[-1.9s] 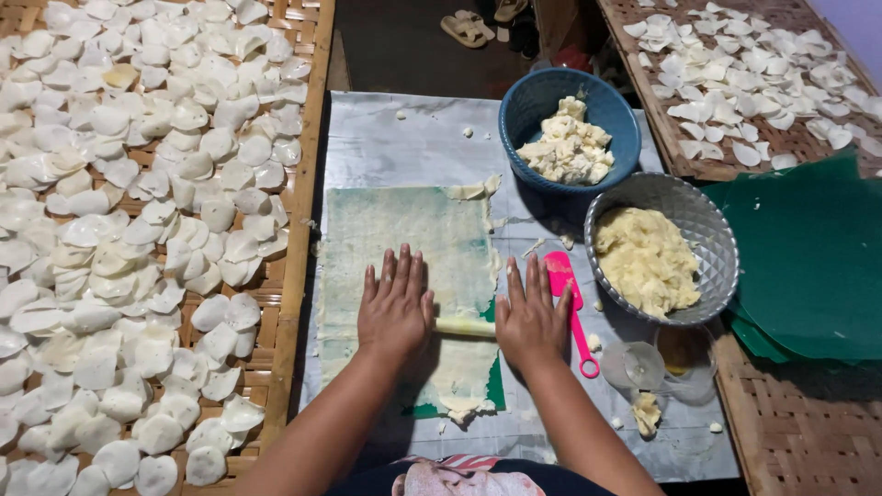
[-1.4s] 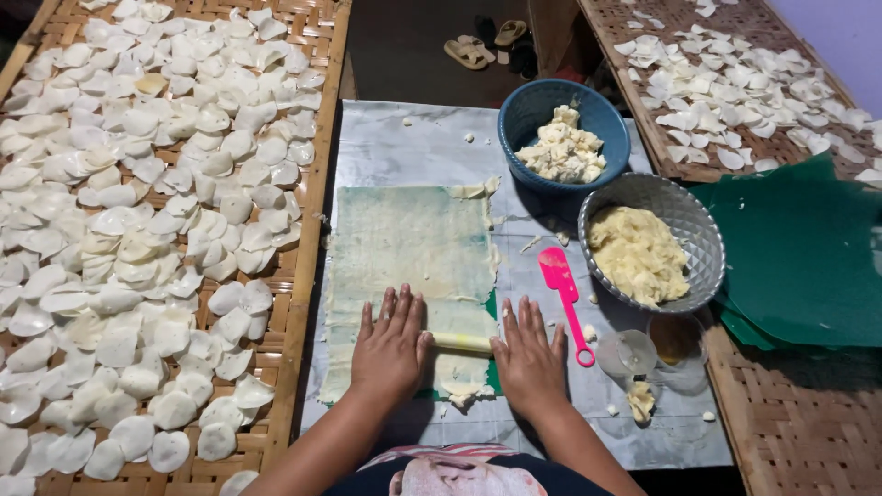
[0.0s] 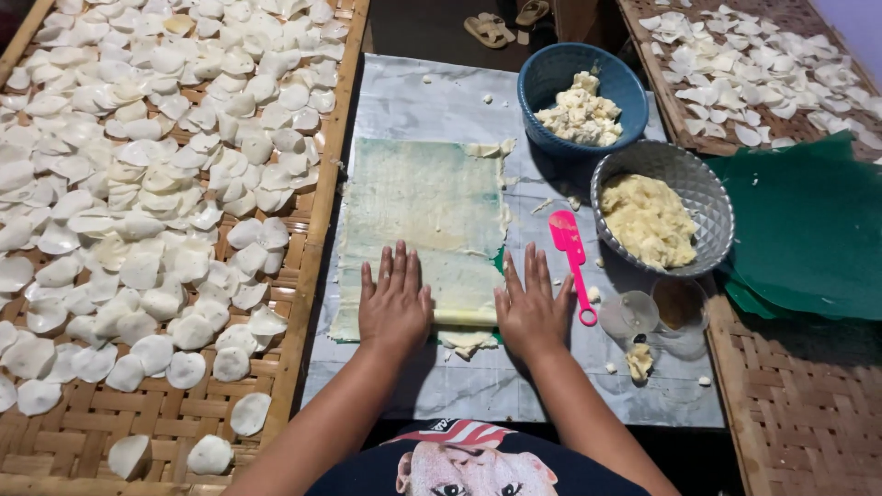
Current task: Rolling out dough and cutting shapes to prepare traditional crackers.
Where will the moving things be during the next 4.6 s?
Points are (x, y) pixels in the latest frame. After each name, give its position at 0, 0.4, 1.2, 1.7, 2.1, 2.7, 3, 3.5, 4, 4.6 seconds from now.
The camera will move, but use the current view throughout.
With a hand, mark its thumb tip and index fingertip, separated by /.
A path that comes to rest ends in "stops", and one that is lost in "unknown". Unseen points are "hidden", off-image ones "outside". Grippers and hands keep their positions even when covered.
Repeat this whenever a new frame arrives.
pale yellow rolling pin: (459, 317) (459, 317) (462, 379) (453, 423) (465, 417) (464, 413) (453, 413) (415, 409) (385, 368) (454, 337)
pink spatula: (573, 262) (573, 262) (569, 251) (516, 335) (500, 344) (525, 345) (498, 332) (570, 307) stops
small dough scrap: (467, 342) (467, 342) (467, 342) (467, 342) (465, 347) (462, 354) (462, 363) (454, 362) (497, 332) (492, 313)
left hand: (429, 294)/(415, 256) (428, 299)/(412, 261) (412, 380)/(422, 362) (418, 389)/(436, 365) (452, 398)/(468, 368) (451, 395)/(469, 368) (437, 391)/(456, 366) (389, 395)/(384, 360) (336, 387)/(340, 341) (408, 336)/(415, 303)
right hand: (500, 297)/(507, 259) (501, 294)/(515, 256) (566, 275)/(578, 257) (524, 344)/(520, 333) (506, 353)/(501, 340) (536, 362)/(526, 341) (510, 344)/(505, 330) (467, 373)/(469, 355) (513, 327)/(510, 322) (555, 305)/(542, 305)

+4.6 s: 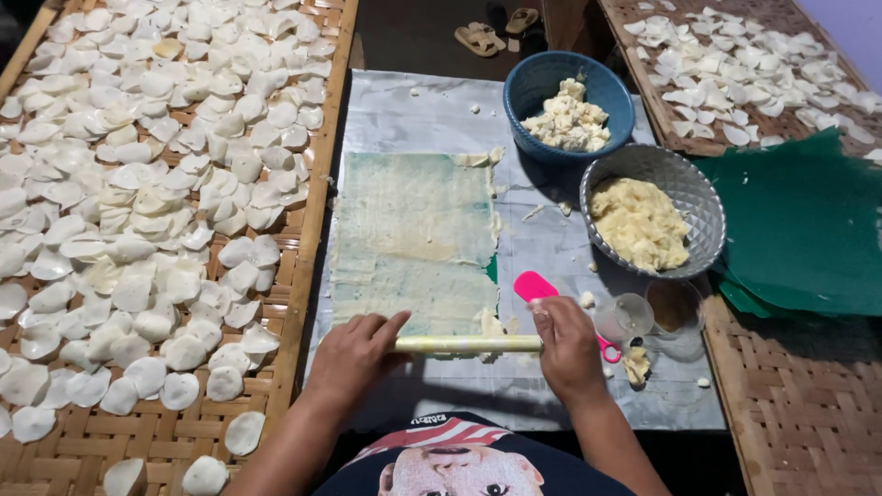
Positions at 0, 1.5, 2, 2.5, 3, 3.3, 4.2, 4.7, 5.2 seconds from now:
pale yellow rolling pin: (444, 344) (453, 325) (450, 329) (461, 299) (462, 293) (463, 304) (458, 264) (460, 257) (463, 273)
left hand: (398, 345)/(403, 312) (439, 295)/(419, 253) (421, 329)/(425, 315) (446, 265)/(418, 233) (445, 264)/(416, 235) (435, 304)/(421, 264) (441, 218)/(422, 190) (442, 262)/(443, 225) (427, 271)/(426, 258)
right hand: (544, 308)/(532, 309) (500, 301)/(515, 259) (509, 348)/(510, 327) (508, 283)/(513, 245) (501, 274)/(507, 237) (492, 318)/(508, 276) (492, 234)/(508, 209) (491, 253)/(502, 227) (510, 295)/(502, 271)

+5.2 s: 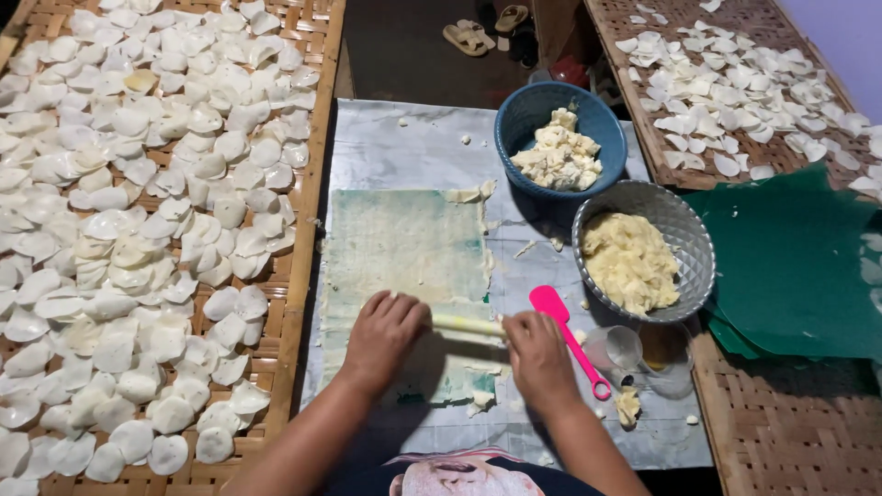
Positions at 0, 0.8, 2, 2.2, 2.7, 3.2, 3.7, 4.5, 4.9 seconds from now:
pale yellow rolling pin: (460, 324) (456, 291) (447, 275) (445, 296) (482, 260) (509, 291) (497, 281) (445, 325) (462, 323)
green plastic sheet covered in thin dough: (407, 289) (407, 289) (407, 289) (407, 289) (407, 289) (407, 294) (413, 293) (433, 272) (433, 272)
small dough scrap: (481, 400) (481, 400) (481, 400) (481, 400) (481, 400) (481, 400) (481, 400) (481, 400) (502, 376)
left hand: (423, 323)/(421, 310) (430, 287)/(420, 246) (433, 239)/(411, 209) (432, 286)/(410, 241) (360, 382)/(328, 346) (328, 347)/(308, 330) (346, 335)/(339, 319) (402, 288)/(377, 251) (421, 288)/(395, 252)
right hand: (508, 345)/(500, 321) (482, 291)/(495, 262) (457, 244)/(478, 214) (460, 293)/(472, 253) (514, 314)/(514, 295) (498, 336)/(498, 341) (506, 326)/(517, 317) (474, 296)/(478, 275) (504, 374)/(513, 363)

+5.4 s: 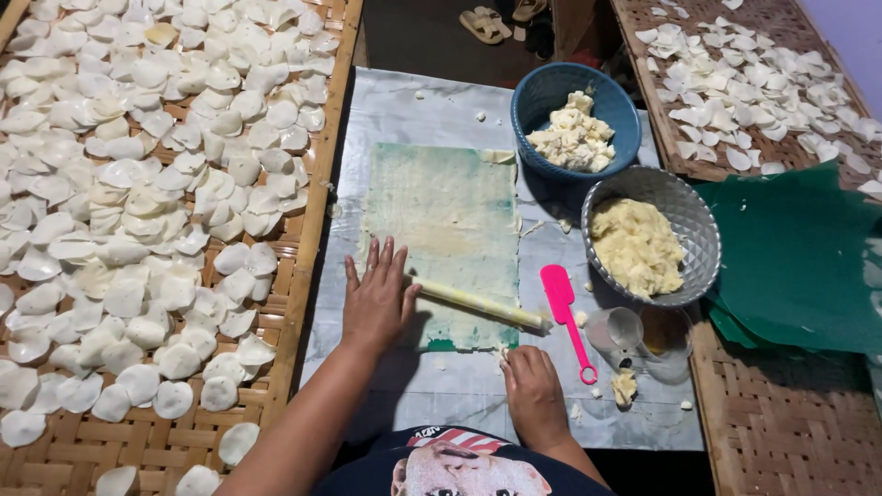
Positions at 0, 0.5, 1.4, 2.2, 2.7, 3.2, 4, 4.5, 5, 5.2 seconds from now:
pale yellow rolling pin: (466, 299) (453, 304) (442, 341) (437, 333) (437, 352) (437, 370) (447, 331) (448, 365) (449, 368) (453, 306)
small dough scrap: (503, 355) (425, 344) hidden hidden hidden hidden hidden hidden hidden hidden
left hand: (416, 285)/(399, 248) (418, 343)/(423, 329) (405, 300)/(403, 274) (402, 299)/(380, 259) (406, 338)/(383, 293) (383, 374)/(386, 354) (410, 298)/(393, 259) (408, 366)/(394, 323) (388, 367)/(399, 348) (403, 304)/(401, 301)
right hand: (504, 370)/(505, 360) (433, 349)/(438, 344) (475, 348)/(469, 337) (472, 319)/(489, 281) (469, 352)/(484, 310) (494, 385)/(480, 354) (488, 311)/(492, 273) (489, 371)/(496, 329) (510, 382)/(498, 353) (504, 323)/(495, 310)

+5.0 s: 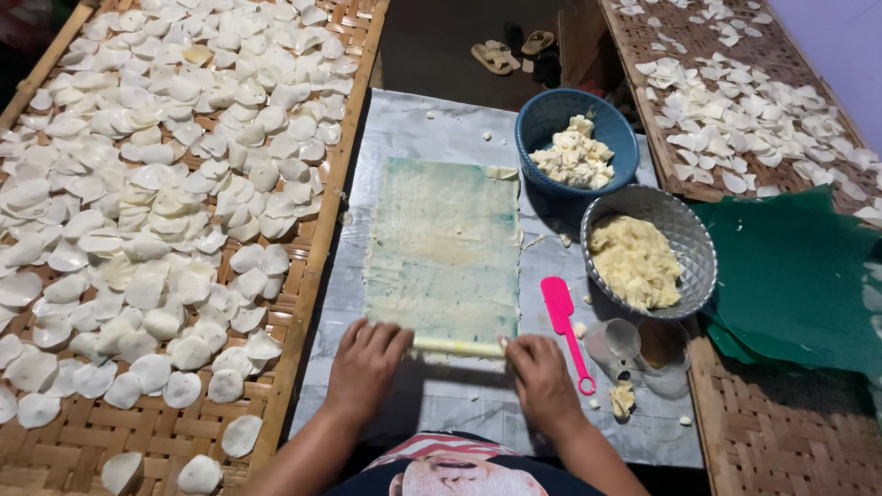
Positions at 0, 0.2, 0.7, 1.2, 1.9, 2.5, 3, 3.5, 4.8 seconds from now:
pale yellow rolling pin: (455, 347) (460, 291) (456, 293) (453, 321) (454, 322) (452, 367) (450, 305) (448, 258) (442, 211)
left hand: (397, 344)/(408, 326) (413, 287)/(410, 284) (428, 240)/(404, 209) (419, 287)/(406, 249) (422, 301)/(409, 261) (399, 383)/(408, 336) (406, 323)/(407, 289) (430, 225)/(408, 197) (414, 221)/(399, 184)
right hand: (513, 362)/(502, 334) (508, 308)/(500, 295) (493, 259)/(503, 227) (489, 301)/(496, 265) (489, 312)/(506, 277) (498, 390)/(500, 355) (496, 323)/(488, 289) (467, 233)/(484, 203) (443, 243)/(458, 199)

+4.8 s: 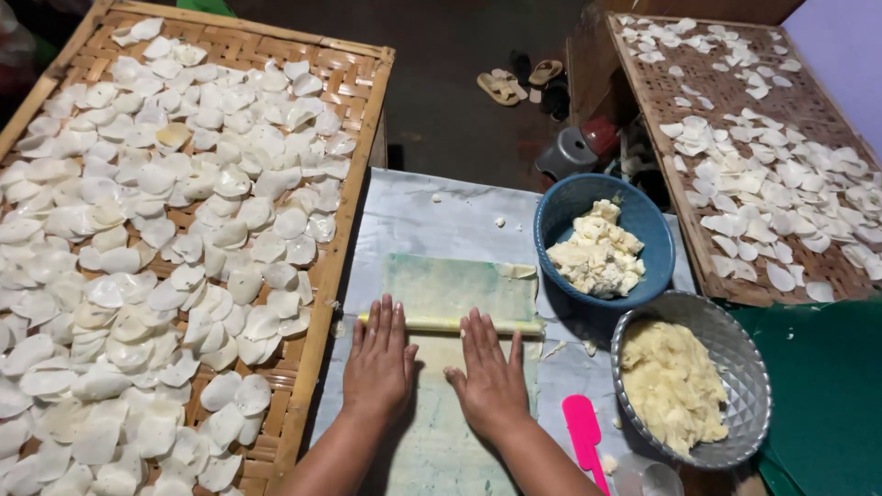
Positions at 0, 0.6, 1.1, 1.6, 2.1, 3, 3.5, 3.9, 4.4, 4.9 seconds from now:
pale yellow rolling pin: (448, 325) (441, 271) (444, 255) (446, 252) (445, 275) (560, 449) stops
translucent plastic cup: (648, 481) (648, 481) (648, 481) (648, 481) (648, 481) (642, 465) (564, 469) (552, 472) (523, 479) (525, 469)
left hand: (415, 345)/(398, 301) (420, 232)/(402, 207) (424, 188)/(405, 164) (418, 254)/(424, 247) (424, 328)/(429, 311) outside/(464, 489) outside outside outside outside
right hand: (449, 366)/(468, 318) (441, 252)/(464, 226) (446, 210)/(473, 188) (478, 307)/(470, 291) outside/(537, 482) outside outside outside outside outside

